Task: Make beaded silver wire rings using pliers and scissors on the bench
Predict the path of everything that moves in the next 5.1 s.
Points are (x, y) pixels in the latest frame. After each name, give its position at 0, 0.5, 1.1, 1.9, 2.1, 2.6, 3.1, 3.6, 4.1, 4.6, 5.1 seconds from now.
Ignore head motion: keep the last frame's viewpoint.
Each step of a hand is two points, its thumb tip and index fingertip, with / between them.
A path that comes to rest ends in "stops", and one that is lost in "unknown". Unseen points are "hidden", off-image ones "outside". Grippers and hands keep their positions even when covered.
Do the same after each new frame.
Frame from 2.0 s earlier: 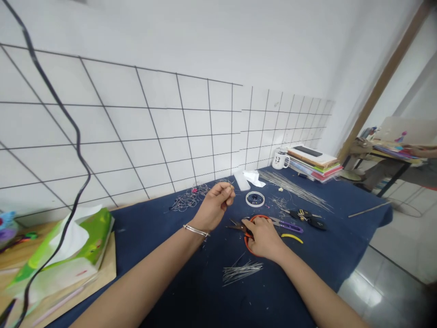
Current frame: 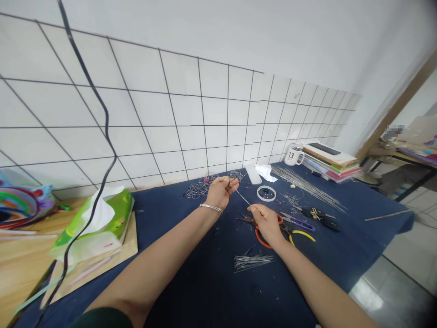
orange-handled scissors: (257, 226) (257, 226) (257, 226) (257, 226) (257, 226) (257, 226) (257, 226) (257, 226) (258, 224) (263, 220) (273, 223)
thin silver wire: (242, 198) (240, 199) (244, 199) (251, 212) (250, 212) (251, 213) (251, 215) (252, 217) (249, 210) (252, 205) (257, 201)
left hand: (230, 178)/(228, 179) (227, 180)/(225, 180) (237, 184)/(234, 177) (250, 212)/(249, 213) (249, 211)/(248, 214) (248, 214)/(250, 217) (247, 213)/(251, 217) (250, 216)/(253, 218) (248, 210)/(250, 213) (247, 207)/(251, 205) (255, 203)/(258, 204)
right hand: (255, 208)/(249, 210) (254, 212)/(248, 216) (259, 211)/(254, 213) (258, 213)/(256, 220) (258, 214)/(256, 219) (255, 215)/(256, 222) (258, 216)/(257, 222) (258, 217)/(256, 222) (264, 237)/(260, 219) (261, 226)/(262, 210) (264, 222)/(266, 212)

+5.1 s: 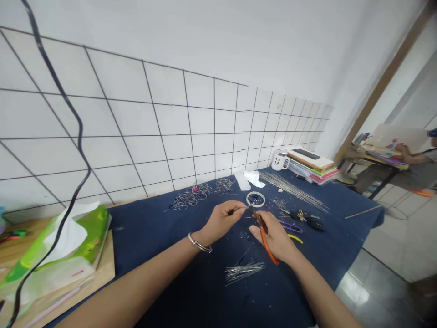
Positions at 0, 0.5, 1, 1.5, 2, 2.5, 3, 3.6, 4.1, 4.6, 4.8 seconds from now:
orange-handled scissors: (262, 229) (262, 237) (264, 239) (268, 234) (249, 226) (234, 220) stops
thin silver wire: (246, 208) (250, 219) (255, 220) (260, 217) (223, 199) (209, 199) (213, 223) (213, 226) (208, 230) (222, 221) (221, 213)
thin silver wire: hidden hidden hidden hidden hidden hidden hidden hidden (204, 239) (179, 253) (176, 246)
left hand: (244, 211)/(247, 211) (249, 220)/(254, 225) (253, 221)/(257, 229) (257, 217)/(260, 222) (221, 202)/(224, 202) (207, 196)/(209, 195) (203, 194)/(204, 195) (205, 203)/(204, 205) (195, 209)/(196, 208) (195, 222)/(199, 218) (202, 219)/(204, 210)
right hand: (253, 228)/(255, 218) (254, 234)/(252, 225) (257, 241)/(254, 237) (259, 233)/(258, 232) (251, 234)/(247, 216) (236, 222)/(234, 212) (219, 241)/(215, 238) (224, 236)/(225, 239) (223, 239)/(223, 243) (241, 225)/(245, 231) (241, 220)/(242, 226)

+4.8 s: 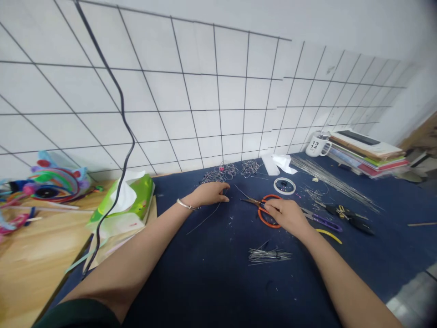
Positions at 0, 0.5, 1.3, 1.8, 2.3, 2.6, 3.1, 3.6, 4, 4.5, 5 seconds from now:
yellow-handled pliers: (321, 232) (321, 232) (312, 233) (281, 222) (284, 224) (282, 223) (275, 217) (274, 215) (274, 217) (272, 219) (266, 218)
thin silver wire: (249, 197) (248, 206) (238, 231) (236, 230) (237, 231) (259, 215) (263, 266) (243, 257) (234, 256) (236, 252) (254, 240)
thin silver wire: (205, 220) (208, 217) (213, 212) stops
left hand: (229, 199)/(231, 191) (235, 182)/(238, 180) (257, 207)/(262, 208) (258, 207)/(264, 208) (261, 209)/(267, 210) (260, 211)/(265, 214) (257, 212)/(261, 216) (258, 212)/(257, 217) (258, 213)/(256, 219) (255, 213)/(258, 218) (254, 216)/(252, 218)
right hand: (270, 207)/(270, 214) (265, 218)/(264, 220) (312, 236)/(310, 231) (279, 226)/(277, 225) (282, 228)/(281, 226) (279, 226)/(285, 224) (278, 218)/(278, 213) (272, 219)/(276, 214) (272, 220)/(278, 216) (275, 220)/(278, 214) (273, 220)/(271, 216)

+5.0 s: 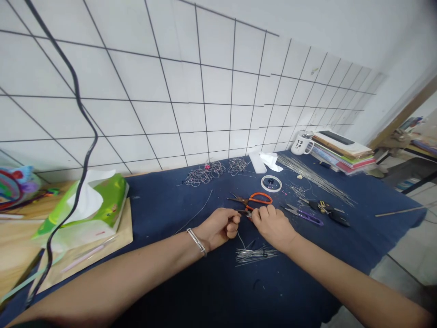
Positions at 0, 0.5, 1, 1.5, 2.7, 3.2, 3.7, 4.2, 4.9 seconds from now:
yellow-handled pliers: (253, 216) (259, 208) (255, 221) (250, 228) (258, 220) stops
thin silver wire: (241, 241) (241, 201) (256, 233) (258, 237) (258, 205) stops
white tape ring: (271, 183) (271, 183) (271, 183) (271, 183) (271, 182) (287, 175) stops
left hand: (241, 215)/(239, 218) (242, 204)/(247, 194) (253, 235)/(264, 238) (248, 238)/(257, 245) (254, 210)/(259, 212) (255, 210)/(258, 212) (254, 208)/(258, 209) (253, 206)/(257, 206) (253, 206)/(256, 205)
right hand: (260, 218)/(258, 214) (260, 215)/(264, 213) (254, 228)/(256, 222) (251, 238)/(253, 229) (279, 190)/(274, 190) (292, 182)/(288, 182) (278, 182)/(275, 184) (266, 179)/(267, 182) (264, 178)/(264, 179)

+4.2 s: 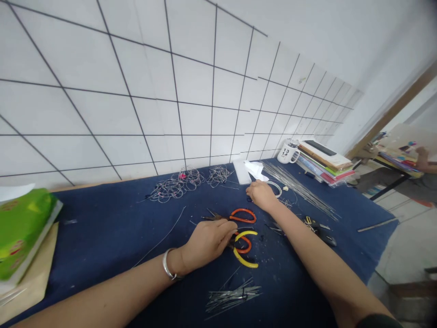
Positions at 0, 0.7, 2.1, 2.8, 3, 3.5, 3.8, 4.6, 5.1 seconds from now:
thin silver wire: (240, 228) (240, 225) (256, 216) (255, 213) (254, 213) (251, 212) (250, 212) (243, 210) (205, 211)
left hand: (232, 231)/(237, 230) (232, 231)/(236, 227) (252, 222)/(255, 216) (246, 220)/(252, 219) (246, 218)/(250, 217) (245, 217)/(245, 219) (246, 217)/(246, 219) (239, 213)/(239, 212) (242, 217)/(240, 218)
right hand: (249, 192)/(251, 195) (248, 191)/(248, 191) (268, 213)/(267, 215) (267, 215)/(267, 218) (266, 214)/(265, 216) (263, 213)/(261, 216) (262, 214)/(260, 214) (257, 234)/(255, 238) (252, 274)/(249, 283)

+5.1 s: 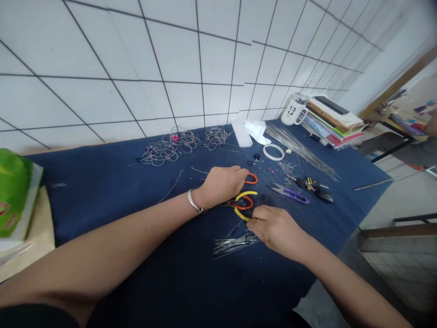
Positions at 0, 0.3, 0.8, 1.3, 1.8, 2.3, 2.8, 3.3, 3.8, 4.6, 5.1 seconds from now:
thin silver wire: (205, 172) (203, 171) (260, 179) (266, 186) (265, 186) (264, 185) (264, 186) (265, 187) (265, 180) (260, 164) (247, 160)
small pale bead: hidden hidden (279, 180) (274, 185) (271, 185) (270, 186) (270, 187) (271, 187) (273, 178) (260, 164) hidden
left hand: (244, 178)/(242, 179) (245, 179)/(243, 179) (250, 182)/(254, 182) (259, 189)/(262, 190) (258, 189)/(261, 191) (257, 189)/(259, 191) (257, 190)/(259, 191) (257, 189)/(262, 193) (259, 183)/(267, 175) (253, 165)/(260, 168) (240, 163)/(245, 167)
right hand: (256, 226)/(253, 233) (252, 225)/(250, 233) (285, 179)/(286, 183) (278, 187)/(282, 191) (276, 187)/(279, 190) (277, 187)/(279, 191) (275, 187)/(278, 192) (275, 188)/(277, 191) (277, 184)/(278, 193) (266, 194)/(264, 196) (259, 164)/(259, 163)

